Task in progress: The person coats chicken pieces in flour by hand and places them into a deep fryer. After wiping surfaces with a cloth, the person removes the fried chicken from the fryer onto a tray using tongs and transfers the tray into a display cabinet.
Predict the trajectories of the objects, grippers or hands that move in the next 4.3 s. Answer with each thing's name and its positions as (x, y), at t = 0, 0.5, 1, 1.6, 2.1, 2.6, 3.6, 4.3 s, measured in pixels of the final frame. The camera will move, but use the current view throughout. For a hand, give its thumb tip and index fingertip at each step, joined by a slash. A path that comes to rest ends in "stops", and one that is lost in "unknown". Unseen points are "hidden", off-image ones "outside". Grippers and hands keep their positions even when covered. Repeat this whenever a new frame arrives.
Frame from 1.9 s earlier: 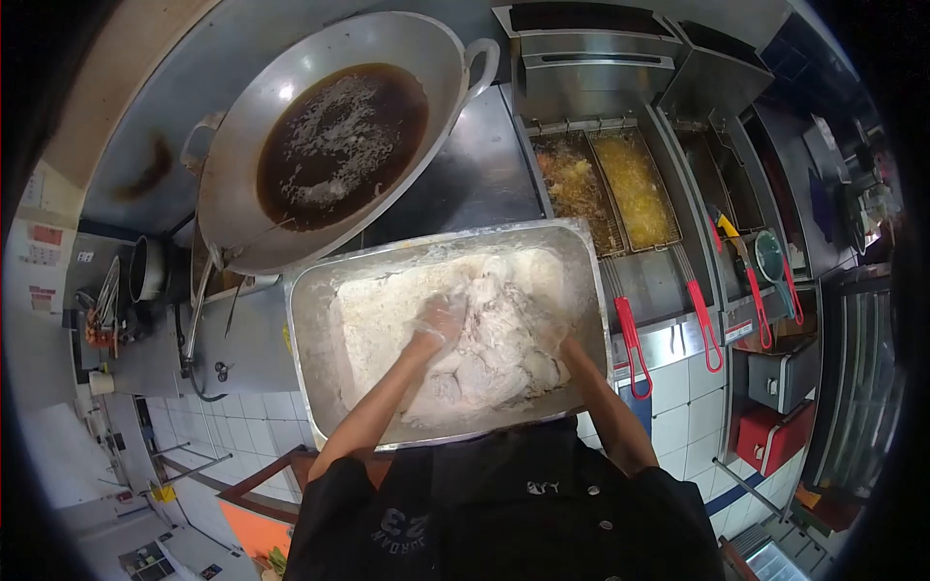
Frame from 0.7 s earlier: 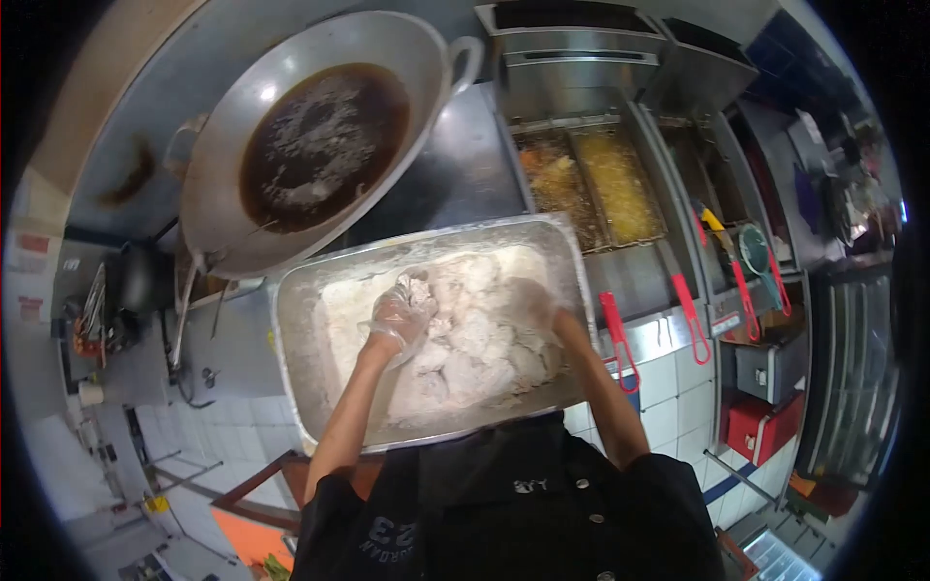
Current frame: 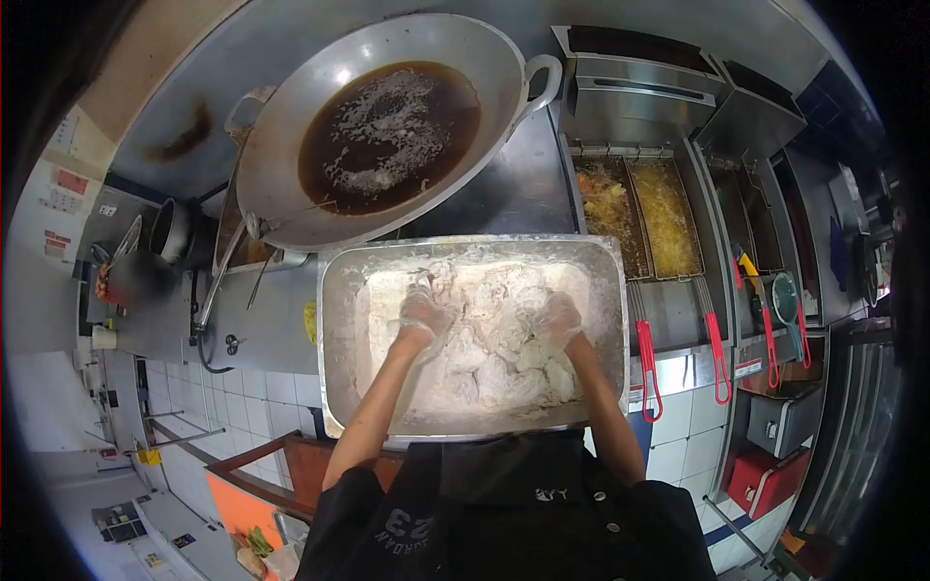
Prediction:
floured chicken piece: hidden hidden hidden (503, 329) (530, 294) (537, 303) (556, 277) (545, 253)
floured chicken piece: (437, 288) (485, 301) (499, 313) (457, 356) (465, 338) (438, 300) (448, 311) (457, 309)
left hand: (459, 303)/(440, 270) (480, 312)/(480, 273) (486, 326)/(475, 310) (451, 371)/(446, 341) (466, 351)/(468, 331) (436, 321)/(429, 311) (451, 325)/(448, 301) (452, 329)/(452, 306)
right hand: (541, 309)/(542, 300) (525, 302)/(527, 280) (542, 315)/(545, 291) (509, 345)/(501, 326) (532, 295)/(526, 280) (535, 314)/(543, 297) (558, 287)/(559, 277) (539, 267)/(560, 257)

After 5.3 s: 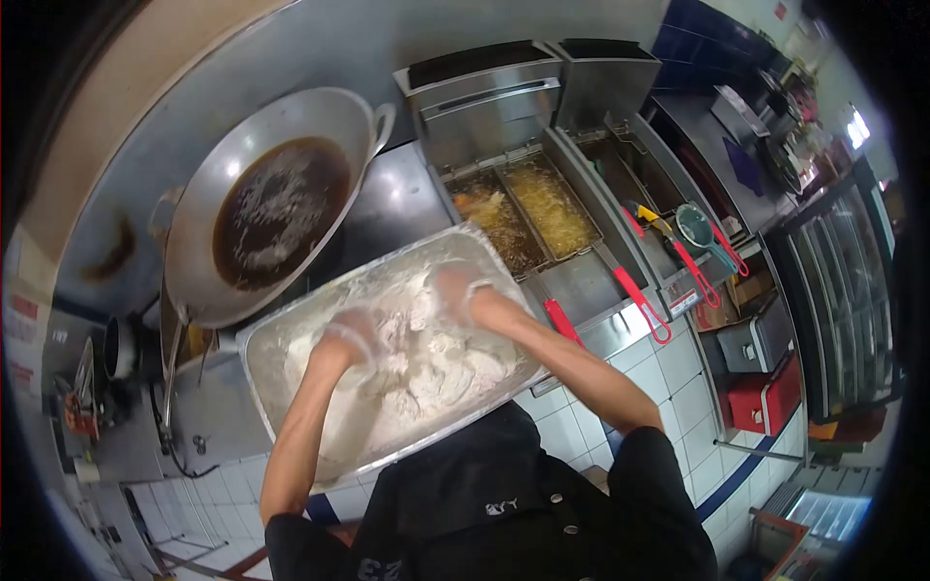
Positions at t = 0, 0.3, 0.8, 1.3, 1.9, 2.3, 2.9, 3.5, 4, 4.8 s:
floured chicken piece: (430, 298) (553, 223) (556, 231) (562, 226) stops
floured chicken piece: (387, 334) (380, 348) (402, 333) (517, 213) (548, 187) (533, 184) (533, 184) hidden hidden hidden
left hand: (385, 349)/(368, 330) (381, 360)/(368, 329) (412, 335)/(401, 318) (536, 213)/(520, 185) (556, 195)/(549, 180) (591, 144)/(584, 138) (378, 315)/(380, 306) (347, 408)/(342, 373) (350, 360)/(338, 340) (333, 388)/(317, 358)
right hand: (446, 307)/(453, 297) (561, 228)/(559, 211) (568, 226)/(564, 216) (655, 174)/(660, 145) (687, 292)/(692, 271) (674, 263)/(676, 244) (383, 365)/(377, 333) (375, 321)/(373, 315) (395, 293)/(394, 285) (520, 321)/(532, 306)

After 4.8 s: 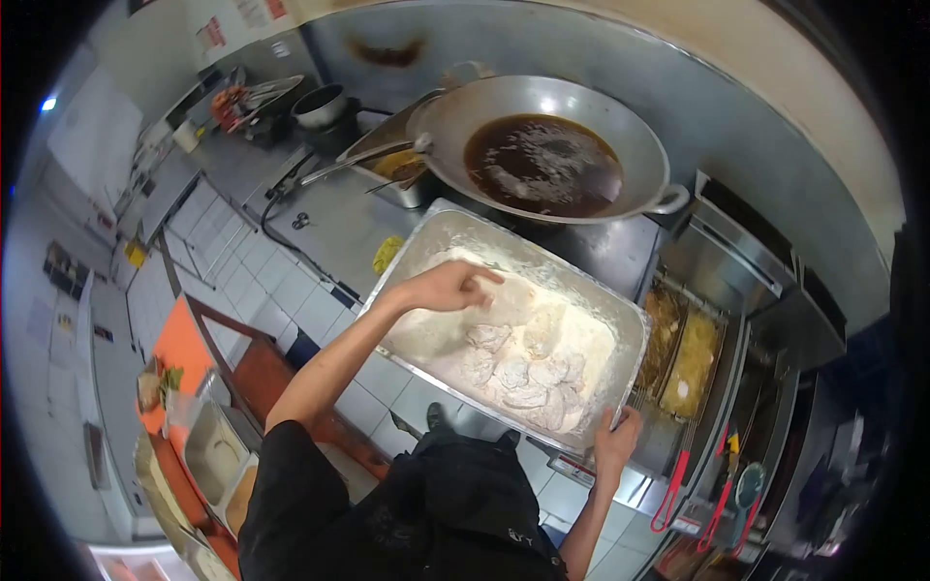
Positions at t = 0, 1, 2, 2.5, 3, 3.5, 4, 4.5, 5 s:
large steel pan of flour: (509, 331) (246, 307) (203, 327) (187, 320) (129, 302) hidden hidden hidden hidden
green cloth: (171, 379) (171, 379) (171, 396) (106, 361) (117, 371) (418, 540) (561, 580) (629, 488) (631, 481)
steel fryer cabinet door: hidden hidden hidden hidden hidden hidden (640, 548) (616, 492) (607, 480)
left hand: (481, 305)/(490, 276) (181, 271)/(188, 282) (182, 399)/(179, 411) (117, 382)/(121, 396) (122, 355)/(136, 413) (348, 531)/(412, 578) outside (574, 511)/(577, 507) (611, 551)/(614, 541)
right hand: (613, 409)/(628, 409) (312, 289)/(334, 279) (210, 262)/(216, 261) (211, 264)/(216, 264) (148, 377)/(157, 404) (398, 546)/(407, 537) outside (646, 496)/(639, 490) (649, 496)/(645, 490)

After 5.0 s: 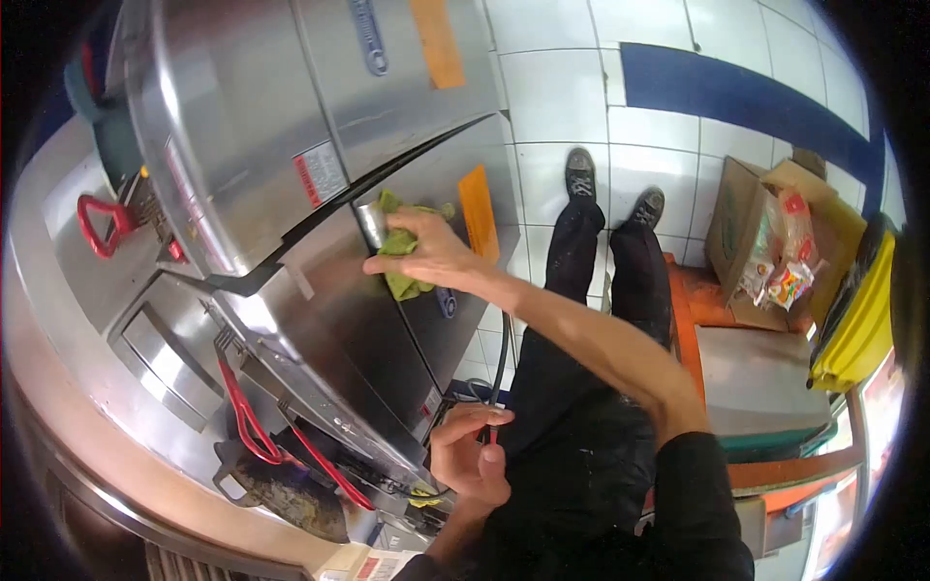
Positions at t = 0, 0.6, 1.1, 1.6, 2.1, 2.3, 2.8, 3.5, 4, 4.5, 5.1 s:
green cloth: (407, 247) (424, 226) (618, 363) (657, 304) (657, 324) (657, 330) (621, 366) (640, 340) (495, 443) (402, 481) (471, 481)
steel fryer cabinet door: (450, 261) (453, 266) (583, 281) (571, 308) (568, 306) (568, 306) (572, 300) outside hidden hidden hidden
left hand: (493, 447)/(478, 417) (525, 467)/(517, 442) (528, 194)/(532, 201) (452, 186)/(465, 184) (449, 189)/(471, 182) (453, 186)/(473, 180) (703, 184)/(703, 174) outside outside outside (467, 576)/(465, 567)
right hand: (368, 272)/(382, 237) (385, 247)/(408, 208) (613, 347)/(622, 337) (606, 357)/(613, 343) (605, 356)/(613, 342) (607, 359)/(616, 345) (629, 370)/(633, 341) outside outside outside/(408, 574) (465, 549)/(470, 544)

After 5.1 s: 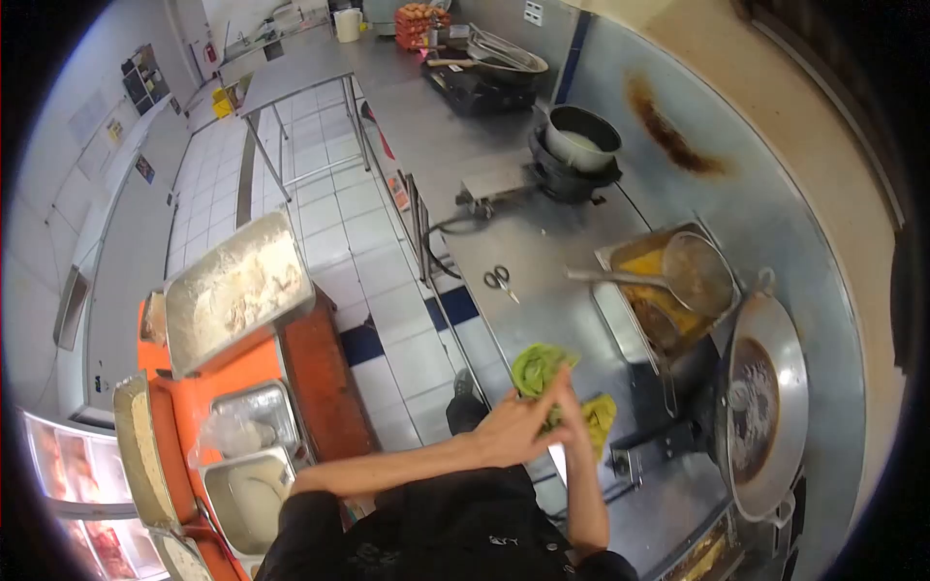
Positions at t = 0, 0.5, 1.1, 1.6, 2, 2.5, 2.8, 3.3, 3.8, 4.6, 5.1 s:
green cloth: (542, 375) (480, 220) (424, 152) (439, 135) stops
left hand: (559, 429)/(556, 387) (449, 142)/(450, 134) (404, 71)/(420, 53) (381, 83)/(385, 78) (307, 149)/(307, 152) (333, 122)/(334, 125) (337, 117)/(339, 121) (335, 118)/(338, 122) (342, 124)/(342, 129) (381, 100)/(392, 105) (350, 157)/(355, 174)
right hand: (553, 373)/(539, 372) (476, 171)/(467, 180) (437, 71)/(427, 75) (444, 61)/(456, 63) (496, 16)/(504, 8) (516, 26)/(520, 13) (515, 25)/(519, 12) (515, 21)/(520, 12) (414, 10)/(423, 10) (346, 142)/(353, 150) (345, 185)/(348, 195)

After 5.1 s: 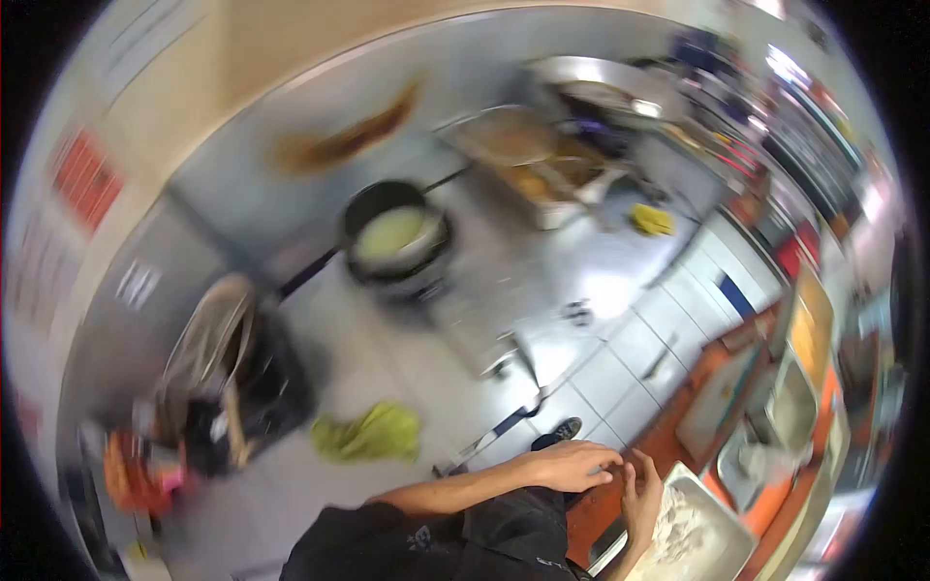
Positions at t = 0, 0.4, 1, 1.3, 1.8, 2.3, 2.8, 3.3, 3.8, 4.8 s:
red-handled tongs: hidden hidden hidden hidden (710, 131) (710, 131) (710, 131) (710, 131) (709, 130) (695, 115)
left hand: (609, 479)/(619, 462) (745, 387)/(745, 383) (773, 240)/(770, 241) (758, 175)/(756, 175) (735, 170)/(730, 172) (734, 208)/(731, 211) (747, 257)/(745, 263) (744, 213)/(743, 220) (743, 117)/(741, 117) (731, 98)/(729, 101)
right hand: (632, 466)/(637, 456) (772, 403)/(772, 396) (805, 243)/(803, 242) (764, 167)/(763, 166) (732, 149)/(730, 150) (736, 148)/(737, 149) (735, 147)/(735, 150) (743, 144)/(738, 144) (755, 133)/(753, 133) (745, 150)/(736, 155)

